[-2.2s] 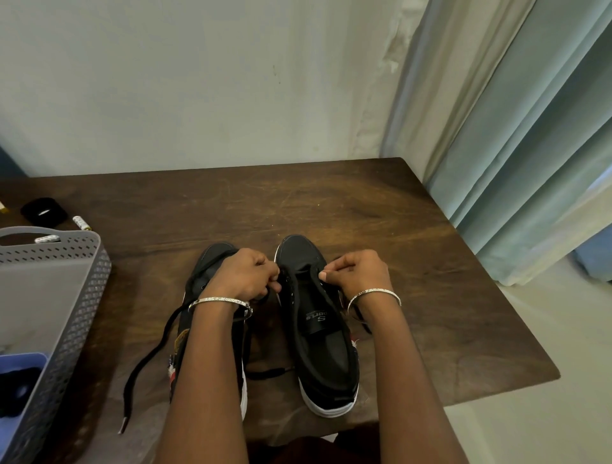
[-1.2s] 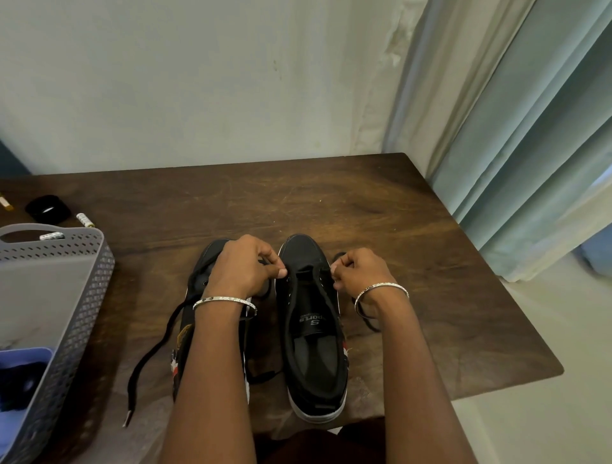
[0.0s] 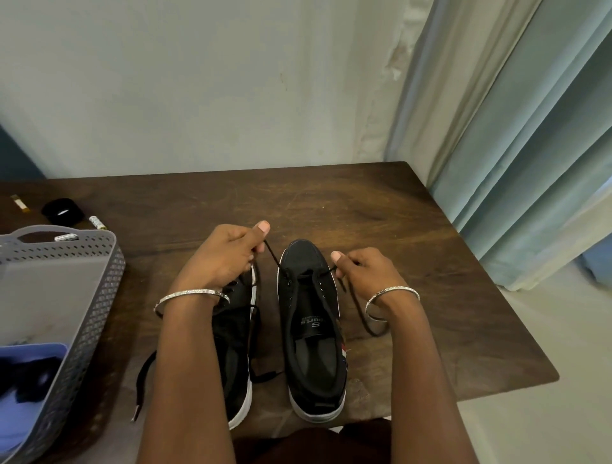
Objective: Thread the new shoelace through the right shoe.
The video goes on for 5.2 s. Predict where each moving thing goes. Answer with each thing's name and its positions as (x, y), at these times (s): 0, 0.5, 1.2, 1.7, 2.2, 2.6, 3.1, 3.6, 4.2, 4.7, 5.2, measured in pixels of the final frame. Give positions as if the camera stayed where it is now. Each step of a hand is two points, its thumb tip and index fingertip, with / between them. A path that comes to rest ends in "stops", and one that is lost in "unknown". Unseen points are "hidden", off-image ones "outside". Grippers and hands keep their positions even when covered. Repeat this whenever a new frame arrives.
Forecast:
black shoelace: (306, 276) (303, 285) (263, 329) (225, 295) (159, 273) (80, 265) (179, 268) hidden hidden hidden hidden
black sneaker with white sole: (312, 329) (312, 329) (312, 329) (306, 338) (303, 369) (297, 411) hidden hidden hidden hidden hidden
left hand: (268, 219)/(260, 252) (241, 164)/(243, 216) outside/(176, 113) outside/(136, 24) unknown
right hand: (334, 251)/(340, 278) (353, 246)/(356, 277) (368, 238)/(372, 248) (272, 349)/(290, 311) (287, 343)/(289, 337) (280, 346)/(289, 342) (388, 217)/(393, 221) unknown

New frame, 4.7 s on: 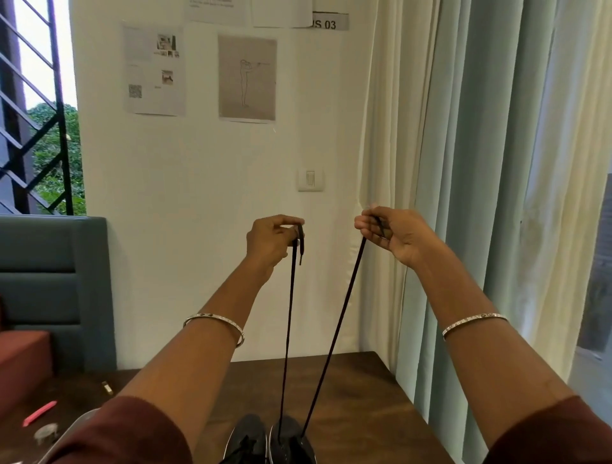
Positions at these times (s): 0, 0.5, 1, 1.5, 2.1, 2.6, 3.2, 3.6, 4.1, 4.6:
black shoelace: (288, 340) (293, 317) (301, 296) (301, 301) (349, 448) (296, 440) (297, 430) (295, 432) stops
black sneaker with white sole: (292, 446) (292, 446) (292, 446) (292, 446) (292, 446) (292, 446) (280, 371) (287, 384) (292, 393) (294, 392)
left hand: (299, 229)/(301, 221) (306, 207)/(308, 211) (316, 201)/(321, 206) (315, 204)/(320, 210) (256, 377)/(265, 382) (299, 454)/(288, 461) (290, 434)/(287, 431) (289, 437)/(287, 433) (291, 440)/(288, 434) (294, 429)/(292, 433)
right hand: (371, 209)/(362, 216) (347, 195)/(343, 200) (325, 187)/(328, 191) (328, 192)/(330, 197) (338, 363)/(331, 362) (296, 448)/(302, 449) (311, 412)/(311, 411) (304, 425)/(304, 422) (296, 439)/(297, 438) (299, 436)/(296, 437)

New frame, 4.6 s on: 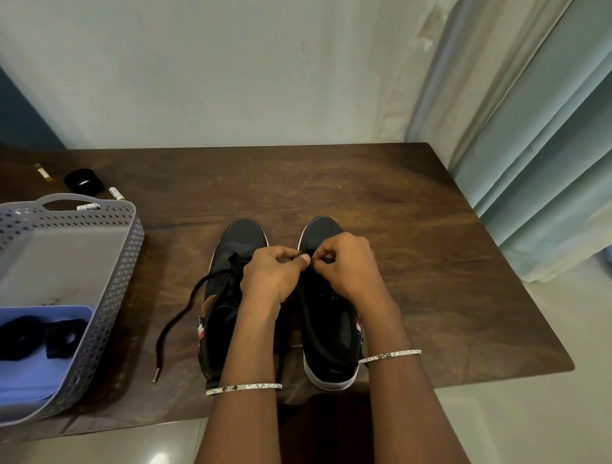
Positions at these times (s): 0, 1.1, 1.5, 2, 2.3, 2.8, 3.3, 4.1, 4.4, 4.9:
black shoelace: (310, 259) (294, 263) (296, 264) (303, 258) (295, 258) (308, 259) (298, 256) (319, 253) stops
left hand: (308, 251)/(305, 254) (287, 232)/(283, 224) (299, 237)/(306, 243) (299, 259)/(297, 249) (288, 220)/(296, 224) (303, 254)/(301, 258) (274, 217)/(279, 230) (303, 253)/(308, 253) stops
right hand: (315, 259)/(312, 260) (318, 266)/(312, 259) (318, 270)/(314, 259) (319, 272)/(314, 268) (317, 273)/(313, 260) (321, 271)/(315, 266) (329, 256)/(327, 236) (340, 248)/(331, 250) (348, 265)/(344, 252) (344, 247)/(340, 250)

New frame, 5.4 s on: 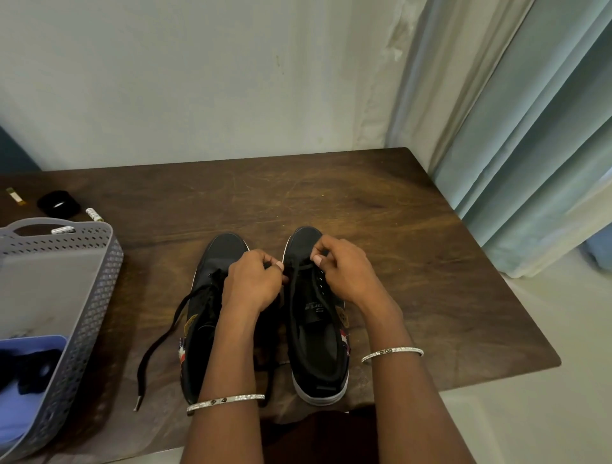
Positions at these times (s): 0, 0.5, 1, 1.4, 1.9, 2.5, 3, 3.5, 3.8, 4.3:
black shoelace: (300, 266) (290, 268) (290, 271) (292, 272) (295, 268) (292, 240) (325, 232) (329, 211) (319, 251) (322, 215)
left hand: (276, 261)/(281, 267) (269, 252)/(277, 269) (276, 265)/(267, 286) (289, 277)/(276, 271) (282, 255)/(283, 258) (277, 240)/(293, 229) (293, 275)/(287, 254) (324, 251)/(321, 242) (295, 234)/(307, 223) (240, 231)/(239, 226)
right hand: (317, 256)/(313, 259) (296, 248)/(309, 249) (302, 274)/(302, 266) (304, 275)/(300, 268) (304, 275)/(299, 267) (297, 231)/(290, 248) (368, 198)/(352, 199) (345, 207)/(329, 214) (308, 227)/(304, 249) (397, 197)/(390, 208)

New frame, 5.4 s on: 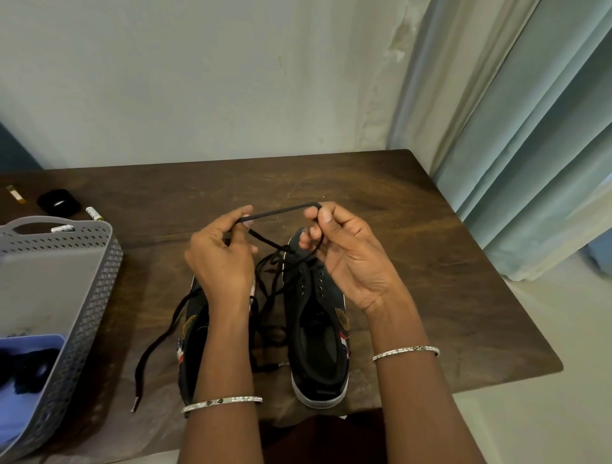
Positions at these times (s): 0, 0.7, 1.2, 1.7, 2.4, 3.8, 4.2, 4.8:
black shoelace: (285, 210) (333, 232) (315, 251) (307, 240) (311, 264) (329, 270) (326, 267) (323, 267)
left hand: (240, 221)/(245, 204) (265, 252)/(270, 215) (291, 234)/(305, 226) (312, 257)/(317, 217) (302, 244)/(301, 247) (311, 268)/(316, 274) (313, 265)/(321, 266) (310, 264)/(317, 265)
right hand: (317, 216)/(305, 216) (346, 215)/(340, 232) (323, 227)/(319, 245) (317, 241)/(321, 243) (314, 316)/(324, 274) (343, 290)/(327, 276) (331, 266)/(327, 269) (334, 272)/(333, 283)

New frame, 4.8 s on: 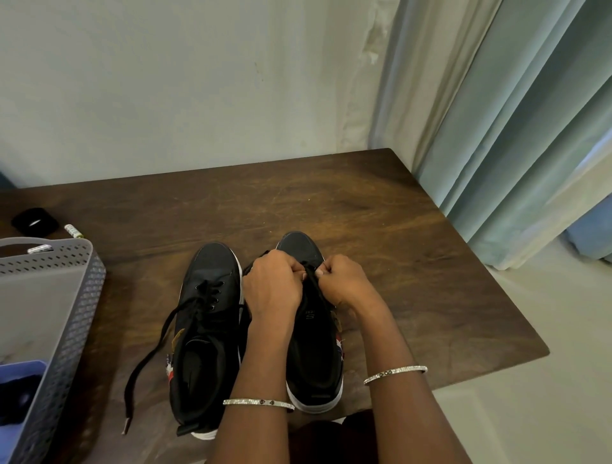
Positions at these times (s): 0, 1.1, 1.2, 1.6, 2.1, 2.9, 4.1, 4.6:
black shoelace: (312, 271) (309, 270) (309, 271) (333, 272) (336, 245) (348, 240) (302, 270) (300, 271)
left hand: (298, 269)/(305, 269) (325, 283)/(254, 258) (325, 283)/(256, 263) (328, 284)/(259, 264) (322, 284)/(246, 268) (321, 283)/(240, 270) (283, 275)/(281, 285) (281, 279)/(282, 282)
right hand: (323, 274)/(322, 286) (325, 275)/(325, 286) (324, 272)/(323, 281) (330, 240)/(341, 241) (346, 226)/(347, 230) (366, 212)/(362, 219) (327, 275)/(331, 270) (314, 277)/(321, 283)

